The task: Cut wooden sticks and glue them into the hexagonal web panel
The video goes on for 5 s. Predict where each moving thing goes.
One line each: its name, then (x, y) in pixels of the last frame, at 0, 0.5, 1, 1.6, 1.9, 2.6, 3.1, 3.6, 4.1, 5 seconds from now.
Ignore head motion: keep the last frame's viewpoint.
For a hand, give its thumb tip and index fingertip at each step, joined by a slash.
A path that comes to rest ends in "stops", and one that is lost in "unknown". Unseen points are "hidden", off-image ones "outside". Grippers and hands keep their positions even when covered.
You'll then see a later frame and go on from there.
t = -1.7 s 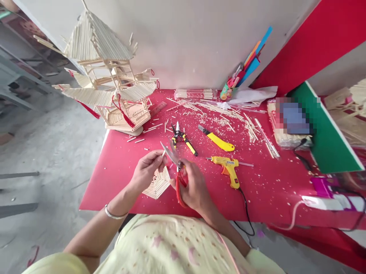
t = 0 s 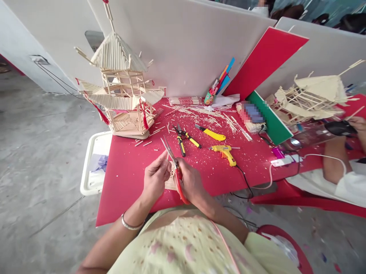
scissors with red and yellow handles: (177, 165) (182, 158) (185, 156) (207, 164) stops
yellow utility knife: (212, 134) (212, 134) (212, 134) (212, 134) (212, 134) (198, 146) (194, 148) (194, 148) (193, 149) (187, 145)
short wooden stick: (168, 155) (171, 146) (174, 148) (182, 146) (189, 140) (183, 140) (182, 144) (181, 144) (177, 145) (171, 141)
left hand: (168, 161)/(168, 151) (172, 152)/(170, 143) (174, 152)/(173, 144) (183, 148)/(182, 148) (192, 142)/(190, 143) (185, 139)/(184, 138) (185, 143)/(184, 140) (185, 144)/(183, 140) (183, 145)/(181, 144) (176, 140)/(175, 143)
right hand: (177, 172)/(173, 164) (182, 162)/(179, 155) (187, 163)/(183, 153) (205, 170)/(207, 158) (214, 143)/(213, 139) (198, 146)/(196, 137) (193, 151)/(192, 140) (194, 152)/(192, 141) (193, 152)/(191, 140) (186, 148)/(185, 137)

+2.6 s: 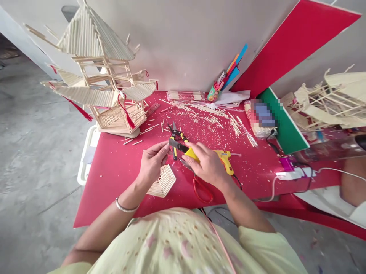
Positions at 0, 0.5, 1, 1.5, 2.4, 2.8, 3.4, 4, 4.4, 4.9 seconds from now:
yellow utility knife: (189, 152) (184, 154) (184, 154) (181, 155) (175, 150) (175, 151) (205, 130) (210, 135) stops
short wooden stick: (169, 145) (166, 151) (166, 151) (161, 151) (155, 146) (156, 146) (160, 147) (159, 162) stops
left hand: (170, 146)/(172, 143) (169, 150)/(170, 146) (170, 151)/(170, 146) (167, 152)/(166, 150) (161, 145)/(161, 147) (162, 146)/(162, 146) (161, 150)/(161, 148) (154, 161)/(156, 163) (149, 159)/(153, 163) (150, 159)/(153, 163)
right hand: (186, 155)/(186, 142) (181, 159)/(182, 145) (181, 160)/(181, 146) (179, 161)/(181, 145) (173, 154)/(174, 141) (172, 154)/(173, 143) (202, 131)/(206, 128) (165, 161)/(164, 163) (173, 164)/(168, 161) (172, 167)/(165, 162)

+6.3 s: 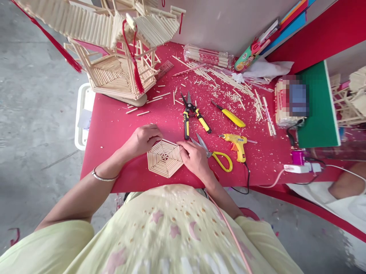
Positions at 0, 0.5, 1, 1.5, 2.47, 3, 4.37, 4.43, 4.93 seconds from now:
scissors with red and yellow handles: (212, 155) (212, 155) (212, 155) (212, 155) (210, 157) (214, 170) (190, 158) stops
hexagonal stick web panel: (164, 158) (164, 157) (165, 158) (165, 157) (166, 165) stops
short wooden stick: (170, 142) (170, 142) (170, 143) (170, 143) (168, 133) (175, 122) (187, 133) stops
left hand: (160, 136)/(162, 141) (160, 137)/(163, 142) (159, 137)/(162, 143) (159, 137)/(162, 141) (154, 130)/(157, 132) (166, 126)/(164, 126) (172, 133)/(173, 135) (172, 133)/(173, 135) (177, 134)/(174, 136)
right hand: (182, 148)/(176, 143) (182, 148)/(176, 144) (182, 149)/(176, 145) (182, 149)/(176, 145) (216, 174)/(216, 155) (207, 180)/(214, 160) (184, 163)/(179, 149) (184, 163)/(179, 150) (184, 160)/(181, 154)

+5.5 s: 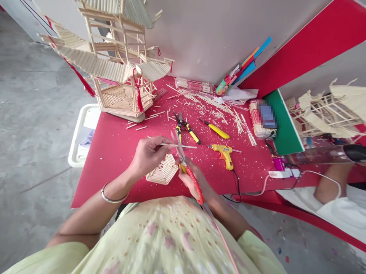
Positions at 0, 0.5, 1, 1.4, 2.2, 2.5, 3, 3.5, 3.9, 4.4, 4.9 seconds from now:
scissors with red and yellow handles: (184, 162) (184, 164) (190, 154) (182, 152) (181, 151) (181, 153) (184, 157) (188, 159) (190, 161) (204, 166) (210, 166)
short wooden stick: (180, 145) (176, 138) (174, 131) (177, 130) (177, 131) (181, 131) (184, 136) (188, 142) (182, 152) (175, 148) (173, 147)
left hand: (174, 147)/(171, 147) (176, 148)/(176, 149) (175, 140)/(175, 137) (177, 141)/(175, 140) (176, 141)/(174, 141) (177, 141)/(174, 142) (182, 147)/(178, 149) (185, 152)/(182, 153) (186, 153)/(183, 155) (180, 147)/(177, 149) (172, 143)/(167, 141)
right hand: (180, 174)/(177, 166) (190, 183)/(170, 173) (188, 163)/(189, 147) (182, 160)/(182, 144) (180, 159)/(178, 145) (181, 162)/(177, 148) (181, 168)/(177, 154) (185, 174)/(181, 161) (184, 172)/(182, 164) (200, 171)/(206, 160) (188, 160)/(186, 154)

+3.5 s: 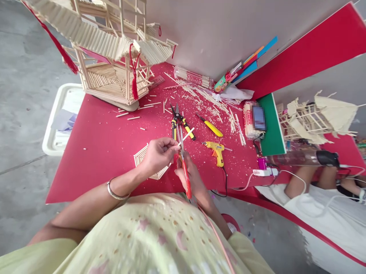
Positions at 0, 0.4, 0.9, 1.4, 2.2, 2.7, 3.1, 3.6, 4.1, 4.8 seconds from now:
scissors with red and yellow handles: (183, 155) (184, 158) (197, 162) (203, 163) stops
hexagonal stick web panel: (150, 161) (150, 161) (150, 161) (150, 161) (150, 161) (150, 161) (150, 161) (151, 162) (151, 167) (152, 171)
short wooden stick: (185, 138) (178, 148) (171, 143) (168, 142) (159, 140) (157, 143) (158, 145) (157, 147) (155, 151) (152, 156)
left hand: (181, 148)/(178, 149) (183, 149)/(178, 151) (176, 142)/(173, 144) (169, 137)/(163, 135) (159, 136)/(155, 138) (153, 141)/(154, 144) (152, 145)/(152, 146) (151, 147)/(150, 148) (148, 152)/(147, 154) (145, 158)/(142, 160)
right hand: (178, 170)/(176, 157) (178, 168)/(176, 160) (193, 167)/(199, 156) (183, 156)/(181, 149) (165, 141)/(163, 144) (169, 144)/(166, 141) (173, 155)/(169, 150) (166, 159)/(166, 154) (167, 160)/(165, 157) (167, 161)/(164, 160)

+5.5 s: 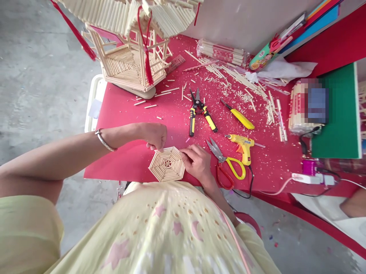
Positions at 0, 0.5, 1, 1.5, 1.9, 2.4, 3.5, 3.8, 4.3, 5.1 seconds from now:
scissors with red and yellow handles: (223, 161) (223, 161) (224, 160) (211, 154) (217, 161) (243, 175) stops
yellow utility knife: (239, 116) (239, 116) (239, 116) (239, 116) (239, 116) (238, 106) (202, 141) (200, 140) (199, 141) (198, 144)
short wooden stick: (167, 148) (166, 145) (170, 126) (185, 137) (192, 135) (189, 123) (181, 132) (182, 131) (182, 131) (179, 132)
left hand: (160, 151)/(157, 152) (162, 147)/(158, 148) (179, 132)/(173, 131) (185, 141)/(183, 136) (192, 137)/(192, 133) (191, 125)/(185, 130) (190, 132)/(189, 134) (191, 133)/(189, 136) (191, 134)/(192, 132) (189, 140)/(183, 145)
right hand: (182, 154)/(180, 152) (188, 157)/(185, 151) (230, 176)/(231, 158) (199, 159)/(210, 143) (218, 165)/(220, 155) (240, 109)/(240, 106) (202, 149)/(206, 130) (201, 148)/(204, 130) (198, 149)/(201, 131) (200, 153)/(202, 134)

